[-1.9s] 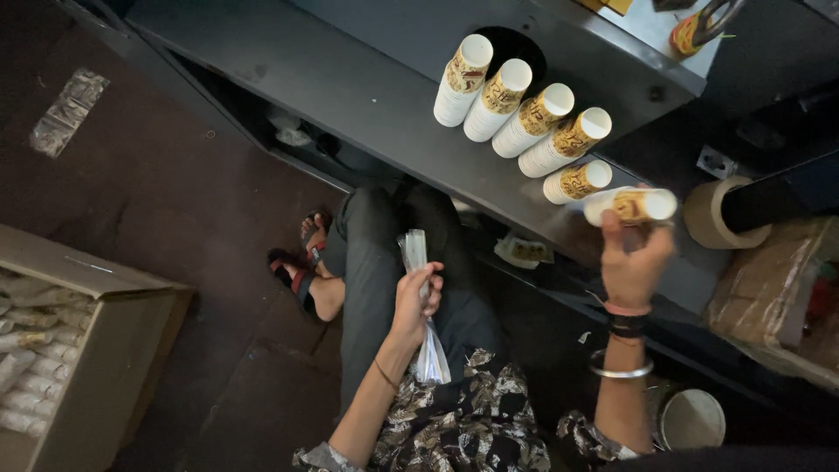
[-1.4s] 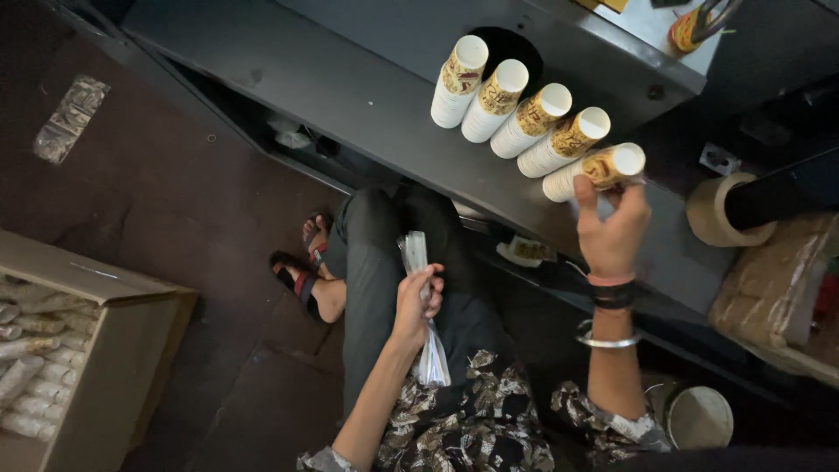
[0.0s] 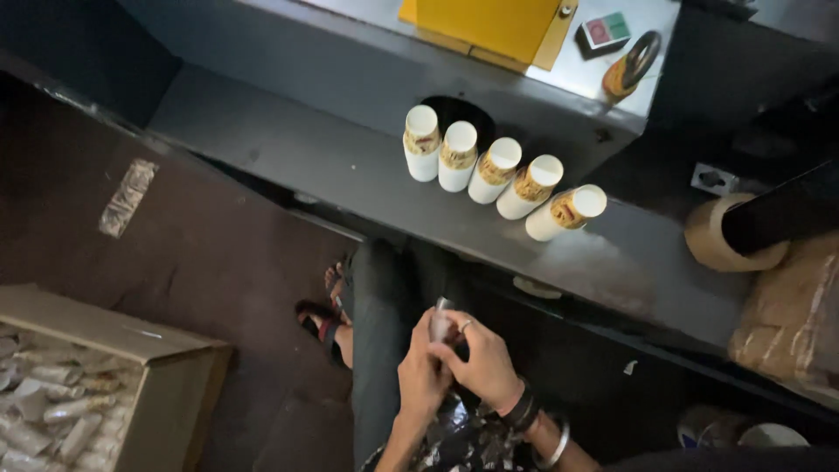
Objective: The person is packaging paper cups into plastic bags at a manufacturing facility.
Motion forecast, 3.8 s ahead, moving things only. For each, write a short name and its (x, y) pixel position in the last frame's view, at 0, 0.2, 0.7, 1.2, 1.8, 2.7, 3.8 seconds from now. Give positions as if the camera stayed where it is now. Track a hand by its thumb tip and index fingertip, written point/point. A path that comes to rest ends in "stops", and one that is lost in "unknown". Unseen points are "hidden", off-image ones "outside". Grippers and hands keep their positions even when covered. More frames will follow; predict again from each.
bundle of clear plastic bags: (443, 361) (448, 365) (440, 366) (440, 331) (433, 346) (400, 325) hidden
left hand: (446, 348)/(430, 309) (455, 352)/(435, 309) (453, 346)/(433, 309) (445, 345)/(424, 309) (445, 369)/(436, 329) (421, 331)/(431, 324) (452, 350)/(451, 355)
right hand: (435, 342)/(442, 315) (437, 347)/(444, 317) (432, 349)/(443, 308) (444, 327)/(450, 299) (447, 324)/(446, 318) (445, 334)/(432, 340) (457, 356)/(460, 362)

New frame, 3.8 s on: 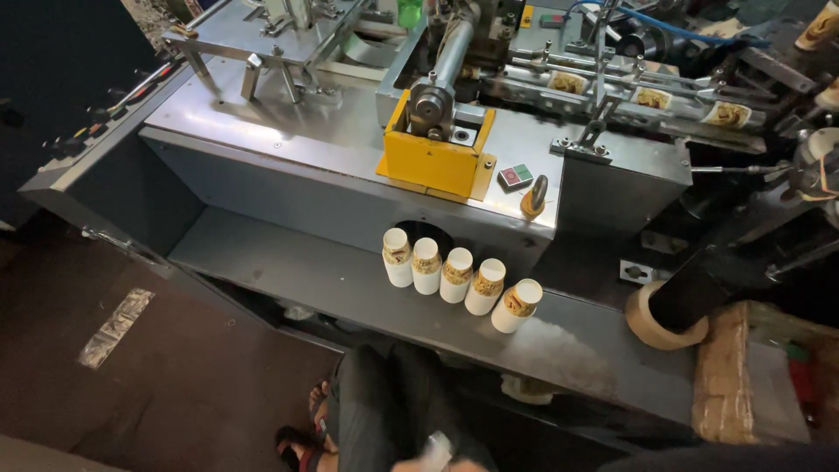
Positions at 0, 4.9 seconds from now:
left hand: (431, 449)/(431, 456) outside
right hand: (436, 455)/(440, 463) outside

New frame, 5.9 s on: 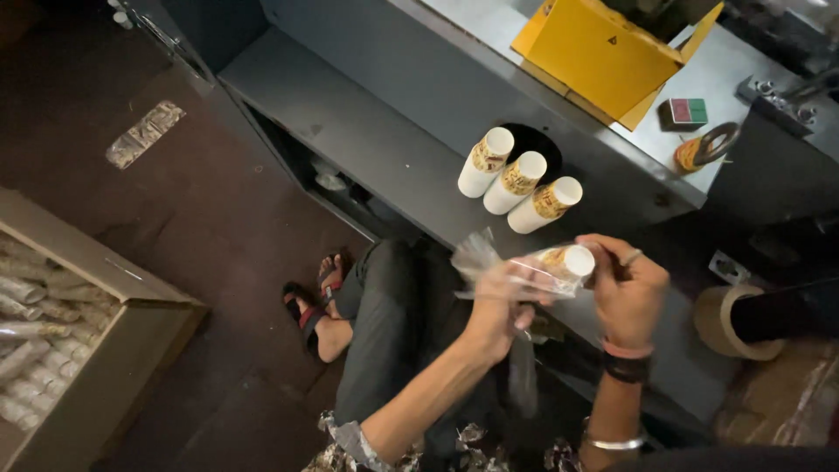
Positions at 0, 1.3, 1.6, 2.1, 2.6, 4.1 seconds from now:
stack of printed paper cups: (551, 270) (426, 397) (404, 432) outside hidden hidden
bundle of clear plastic bags: (520, 361) hidden hidden (195, 413) hidden hidden
clear plastic bag: (527, 270) (416, 394) (398, 428) outside hidden hidden
left hand: (528, 268)/(541, 272) (408, 369)/(418, 365) (387, 401)/(395, 386) (195, 390)/(194, 357) (436, 399)/(426, 345) (415, 377)/(424, 377)
right hand: (593, 245)/(586, 238) (430, 343)/(421, 335) (409, 378)/(399, 363) (411, 352)/(407, 333) (429, 367)/(429, 361) (428, 366)/(421, 355)

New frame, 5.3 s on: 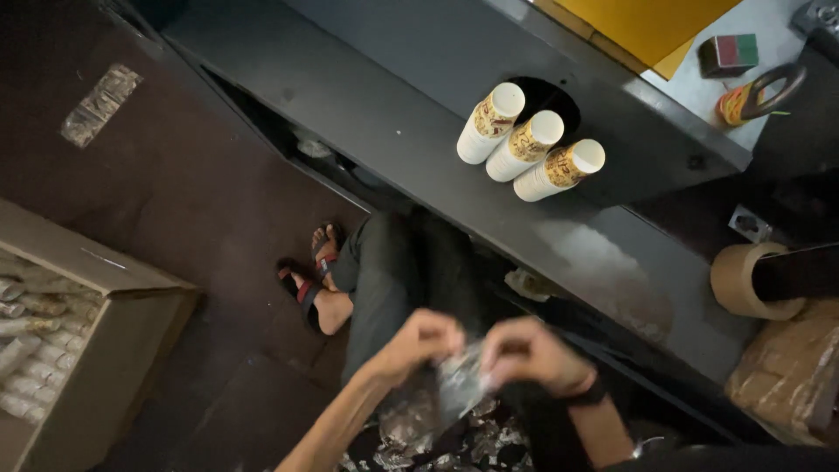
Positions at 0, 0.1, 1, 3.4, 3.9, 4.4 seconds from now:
stack of printed paper cups: (558, 170) (558, 170) (416, 416) hidden hidden hidden
clear plastic bag: (455, 385) (481, 323) (422, 406) hidden hidden hidden
left hand: (462, 353)/(462, 359) (486, 295)/(493, 297) (456, 334)/(454, 337) unknown
right hand: (491, 373)/(486, 369) (534, 296)/(531, 290) (438, 392)/(425, 391) (619, 219)/(608, 221) (629, 220)/(617, 222) (629, 225)/(619, 227)

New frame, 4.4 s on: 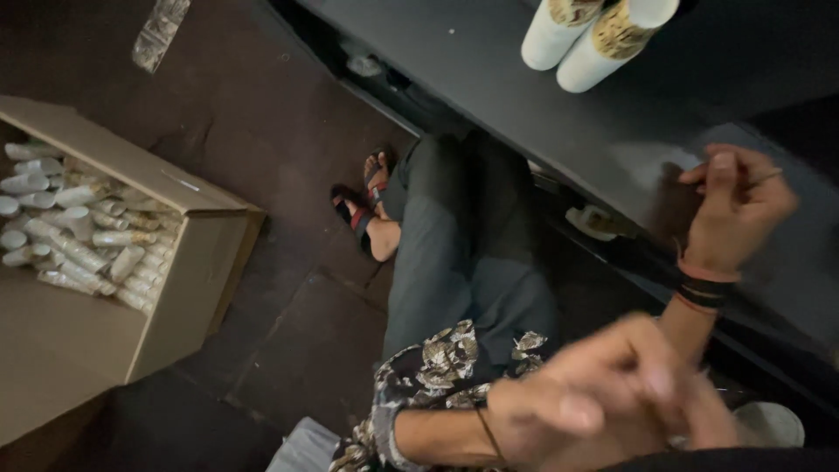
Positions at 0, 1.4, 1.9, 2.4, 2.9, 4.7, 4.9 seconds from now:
left hand: (573, 384)/(635, 366) (590, 348)/(570, 284) (577, 348)/(566, 293) (561, 354)/(563, 304) (551, 345)/(558, 301) unknown

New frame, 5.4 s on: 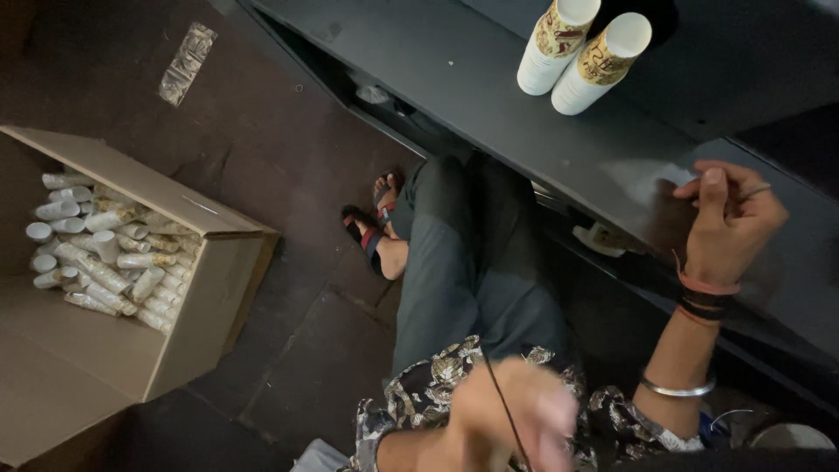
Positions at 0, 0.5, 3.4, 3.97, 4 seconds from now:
tall stack of printed paper cups: hidden hidden (481, 247) (508, 282) (507, 283)
stack of printed paper cups: hidden hidden (597, 253) (582, 214) (585, 213)
left hand: (472, 462)/(523, 432) (522, 323)/(530, 275) (416, 244)/(440, 225) (492, 297)/(515, 242) (492, 298)/(516, 243)

